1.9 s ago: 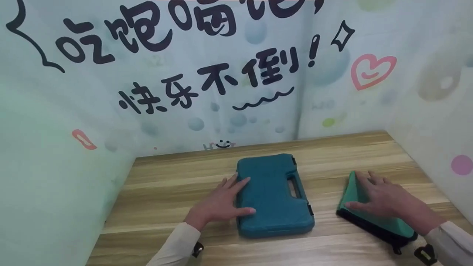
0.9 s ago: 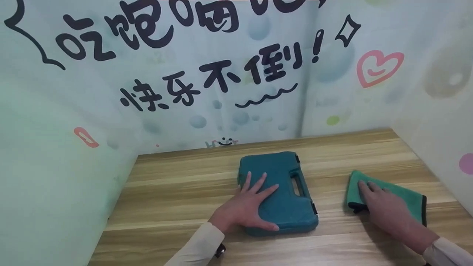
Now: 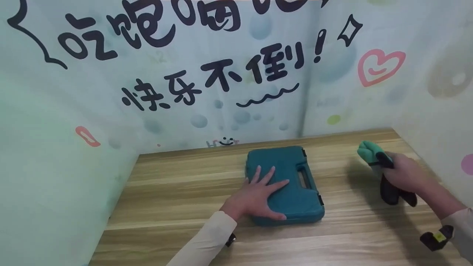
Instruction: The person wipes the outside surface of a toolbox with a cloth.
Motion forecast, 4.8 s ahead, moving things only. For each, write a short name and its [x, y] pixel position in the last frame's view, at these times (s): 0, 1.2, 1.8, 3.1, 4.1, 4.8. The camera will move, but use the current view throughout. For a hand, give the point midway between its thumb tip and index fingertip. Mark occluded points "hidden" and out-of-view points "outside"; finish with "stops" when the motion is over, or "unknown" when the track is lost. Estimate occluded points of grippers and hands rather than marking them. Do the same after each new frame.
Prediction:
green cloth with black trim: [384, 170] [326, 141] [292, 155] [298, 161] [300, 164] [295, 160]
right hand: [377, 160] [325, 136] [291, 150] [294, 158] [294, 162] [291, 156]

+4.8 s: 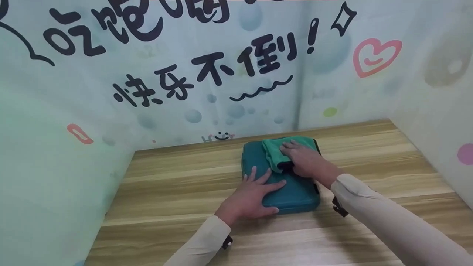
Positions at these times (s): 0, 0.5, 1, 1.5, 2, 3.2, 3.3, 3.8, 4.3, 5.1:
green cloth with black trim: [289, 154] [287, 148] [288, 152] [291, 162] [294, 175] [284, 181] [283, 179] [277, 166] [273, 156] [269, 150]
right hand: [286, 149] [282, 142] [284, 150] [285, 163] [288, 177] [274, 181] [272, 179] [267, 163] [259, 153] [255, 146]

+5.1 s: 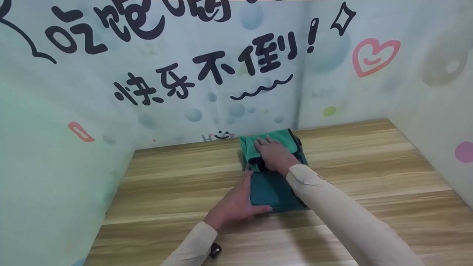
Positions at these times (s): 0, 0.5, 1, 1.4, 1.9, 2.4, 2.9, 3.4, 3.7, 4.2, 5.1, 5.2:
green cloth with black trim: [269, 149] [269, 155] [273, 169] [279, 185] [292, 193] [295, 191] [303, 168] [325, 136] [323, 132] [304, 133] stops
left hand: [261, 181] [260, 178] [261, 179] [259, 181] [259, 183] [260, 182] [266, 172] [288, 176] [290, 179] unknown
right hand: [255, 144] [259, 155] [263, 174] [272, 189] [295, 196] [300, 191] [306, 167] [323, 127] [321, 121] [301, 122] [303, 131] [303, 131]

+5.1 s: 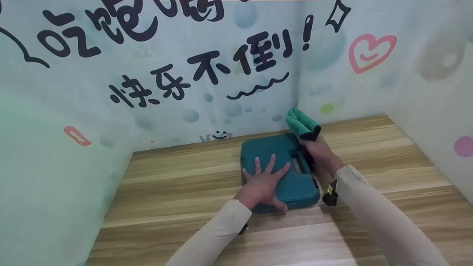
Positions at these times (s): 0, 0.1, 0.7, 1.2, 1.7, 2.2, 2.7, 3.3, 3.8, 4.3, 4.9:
green cloth with black trim: [304, 132] [304, 132] [302, 132] [305, 141] [299, 157] [305, 167] [317, 174] [320, 169] [311, 149] [304, 136] [302, 136]
right hand: [301, 129] [301, 129] [299, 131] [301, 144] [303, 159] [308, 167] [320, 178] [318, 174] [308, 154] [301, 137] [301, 138]

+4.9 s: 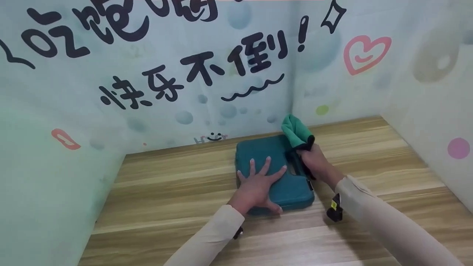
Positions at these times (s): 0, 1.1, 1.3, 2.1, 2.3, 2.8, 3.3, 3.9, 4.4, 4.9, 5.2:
teal plastic toolbox: [273, 174] [273, 174] [273, 174] [273, 174] [273, 174] [275, 177] [274, 178] [275, 177] [275, 183] [269, 183] [268, 184]
green cloth with black trim: [297, 137] [306, 171] [310, 173] [315, 178] [317, 175] [331, 153] [337, 144] [335, 144] [337, 144] [330, 144] [327, 145]
right hand: [297, 140] [309, 182] [313, 183] [316, 182] [318, 175] [330, 150] [336, 146] [335, 142] [335, 144] [328, 145] [326, 144]

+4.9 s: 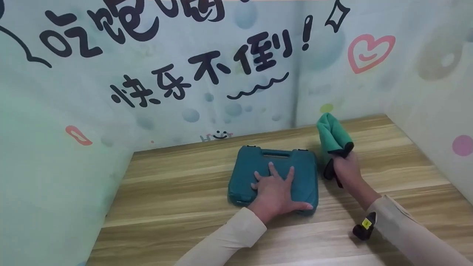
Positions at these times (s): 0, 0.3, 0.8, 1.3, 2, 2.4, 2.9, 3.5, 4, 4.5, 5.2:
green cloth with black trim: [334, 142] [331, 142] [330, 140] [325, 138] [308, 138] [312, 143] [318, 157] [323, 173] [318, 169] [310, 152] [307, 138]
left hand: [301, 180] [291, 183] [291, 184] [292, 180] unknown
right hand: [333, 142] [330, 141] [327, 140] [322, 138] [307, 138] [310, 146] [316, 155] [321, 176] [314, 173] [306, 154] [302, 134]

